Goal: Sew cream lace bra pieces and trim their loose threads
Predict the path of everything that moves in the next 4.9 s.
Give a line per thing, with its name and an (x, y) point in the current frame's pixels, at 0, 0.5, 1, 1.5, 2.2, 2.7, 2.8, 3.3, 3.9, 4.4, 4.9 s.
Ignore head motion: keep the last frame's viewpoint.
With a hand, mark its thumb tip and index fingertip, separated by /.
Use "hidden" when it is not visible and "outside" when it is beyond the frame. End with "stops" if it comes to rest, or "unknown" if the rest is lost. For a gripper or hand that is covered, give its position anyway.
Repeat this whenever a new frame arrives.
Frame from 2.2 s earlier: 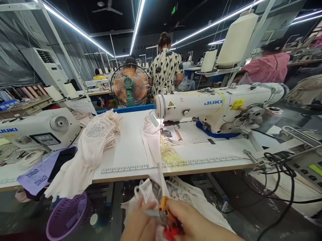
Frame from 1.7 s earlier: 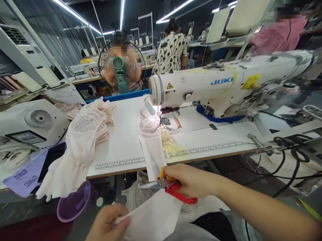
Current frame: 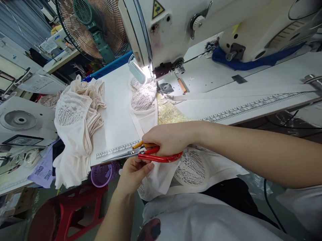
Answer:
red and yellow handled scissors: (141, 152) (137, 156) (191, 178) (185, 183) (185, 184) (194, 158) (187, 163) (189, 173) (192, 184) (199, 180) (216, 183)
cream lace bra piece: (160, 177) (158, 179) (158, 181) (155, 184) (155, 185) (162, 186) (164, 190) (186, 181) (181, 194) (169, 191) (174, 192)
left hand: (153, 165)/(153, 165) (149, 165)/(153, 160) (145, 165)/(148, 168) (147, 167)/(149, 171) (149, 166)/(148, 174) (157, 170)/(155, 160) (165, 171)/(159, 162) (152, 174)/(153, 176) (174, 185)/(175, 186) (144, 185)/(149, 186) (149, 178)/(151, 178)
right hand: (156, 155)/(158, 150) (154, 157)/(154, 153) (180, 188)/(189, 178) (178, 194)/(191, 188) (175, 188)/(188, 188) (174, 172)/(176, 164) (169, 172)/(173, 169) unknown

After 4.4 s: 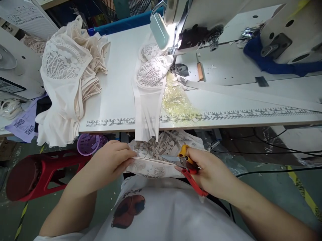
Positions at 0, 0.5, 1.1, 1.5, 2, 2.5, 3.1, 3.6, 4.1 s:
red and yellow handled scissors: (186, 165) (200, 170) (220, 164) (218, 145) (219, 136) (212, 172) (210, 170) (198, 170) hidden
cream lace bra piece: (155, 168) (160, 169) (178, 172) (186, 177) (180, 181) (170, 175) (169, 173) (159, 166) (140, 183)
left hand: (132, 158)/(136, 160) (141, 152)/(143, 153) (171, 153)/(172, 133) (186, 158)/(187, 135) (186, 157)/(184, 164) (183, 149)/(176, 153) (181, 148)/(174, 150) (158, 144)/(155, 147) (109, 165)/(109, 165)
right hand: (181, 166)/(198, 169) (184, 167)/(193, 171) (196, 163)/(204, 163) (188, 154)/(197, 152) (188, 147)/(199, 145) (209, 188)/(208, 176) (192, 174)/(209, 172) (180, 176)/(186, 163) unknown

